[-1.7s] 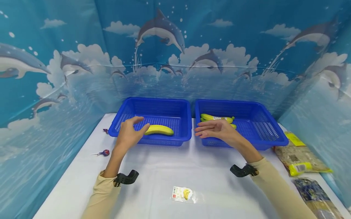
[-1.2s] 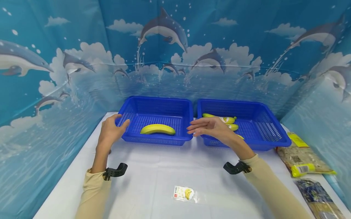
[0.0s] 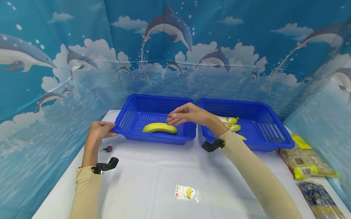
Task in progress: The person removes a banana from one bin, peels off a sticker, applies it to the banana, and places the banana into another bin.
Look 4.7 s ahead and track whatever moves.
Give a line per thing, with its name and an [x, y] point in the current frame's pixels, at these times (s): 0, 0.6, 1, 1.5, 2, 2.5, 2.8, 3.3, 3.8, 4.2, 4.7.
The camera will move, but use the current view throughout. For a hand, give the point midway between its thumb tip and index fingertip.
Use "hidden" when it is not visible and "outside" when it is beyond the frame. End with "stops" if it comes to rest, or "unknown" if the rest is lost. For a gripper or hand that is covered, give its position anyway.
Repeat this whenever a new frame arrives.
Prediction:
yellow banana: [160, 127] [160, 125] [161, 124] [161, 124] [161, 124] [161, 124] [160, 124] [159, 121] [158, 115] [159, 109] [166, 107]
right hand: [175, 117] [162, 117] [165, 108] [165, 111] [167, 117] [168, 121] [169, 121] [167, 117] [166, 108] [170, 104] [179, 101]

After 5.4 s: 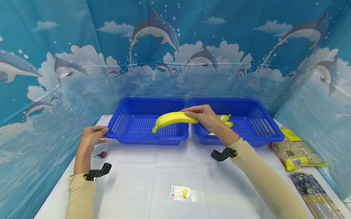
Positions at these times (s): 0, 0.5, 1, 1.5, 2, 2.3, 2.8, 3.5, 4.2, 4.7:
yellow banana: [174, 118] [185, 131] [192, 143] [196, 153] [196, 158] [196, 160] stops
left hand: [113, 128] [113, 128] [113, 128] [113, 128] [113, 128] [113, 127] [113, 124] [188, 160] [190, 196] [189, 194]
right hand: [188, 112] [199, 125] [205, 137] [210, 147] [210, 154] [209, 156] [209, 158] [210, 157] stops

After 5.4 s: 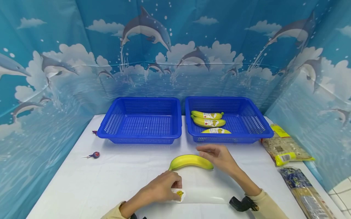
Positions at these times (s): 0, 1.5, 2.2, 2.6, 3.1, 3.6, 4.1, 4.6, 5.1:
white sticker with banana picture: [176, 194] [185, 178] [185, 179] [186, 180] [188, 183] [189, 183] [189, 185] [189, 184] [191, 187]
clear sticker backing strip: [202, 196] [208, 177] [209, 176] [209, 176] [211, 178] [213, 177] [212, 178] stops
left hand: [184, 195] [183, 172] [182, 175] [184, 176] [187, 178] [189, 178] [190, 180] [189, 179] [188, 184]
right hand: [204, 151] [200, 173] [200, 173] [198, 174] [194, 178] [193, 178] [193, 180] [194, 181] [196, 184]

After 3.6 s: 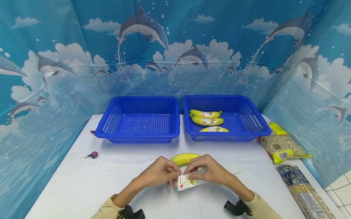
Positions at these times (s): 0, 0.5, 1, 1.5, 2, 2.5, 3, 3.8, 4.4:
white sticker with banana picture: [187, 181] [187, 184] [188, 183] [190, 185] [191, 187] [192, 181] [191, 172] [189, 160] [190, 157]
clear sticker backing strip: [211, 176] [210, 177] [211, 177] [211, 179] [209, 182] [208, 195] [206, 186] stops
left hand: [187, 176] [188, 178] [188, 178] [187, 183] [185, 187] [182, 188] [188, 168] [188, 158] [188, 155]
right hand: [192, 177] [192, 179] [192, 179] [195, 183] [195, 182] [197, 176] [194, 166] [196, 155] [198, 153]

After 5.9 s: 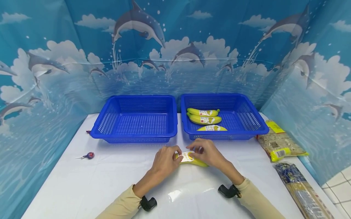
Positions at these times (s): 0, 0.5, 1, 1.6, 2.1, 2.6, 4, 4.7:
yellow banana: [187, 158] [186, 158] [187, 158] [187, 159] [192, 162] [197, 163] [214, 126] [219, 106]
white sticker with banana picture: [187, 157] [186, 157] [187, 158] [187, 158] [190, 162] [196, 162] [214, 127] [219, 105]
left hand: [187, 156] [187, 157] [187, 158] [186, 159] [189, 160] [193, 161] [192, 135] [193, 134]
right hand: [194, 152] [193, 158] [194, 159] [194, 159] [195, 156] [197, 158] [218, 121] [224, 100]

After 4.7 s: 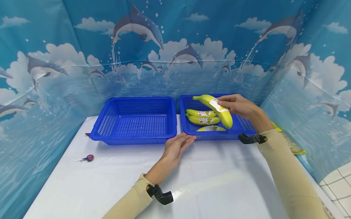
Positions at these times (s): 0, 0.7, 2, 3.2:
yellow banana: [217, 106] [223, 103] [227, 115] [229, 116]
white sticker with banana picture: [218, 105] [224, 103] [228, 115] [231, 115]
right hand: [222, 100] [231, 99] [236, 113] [238, 109]

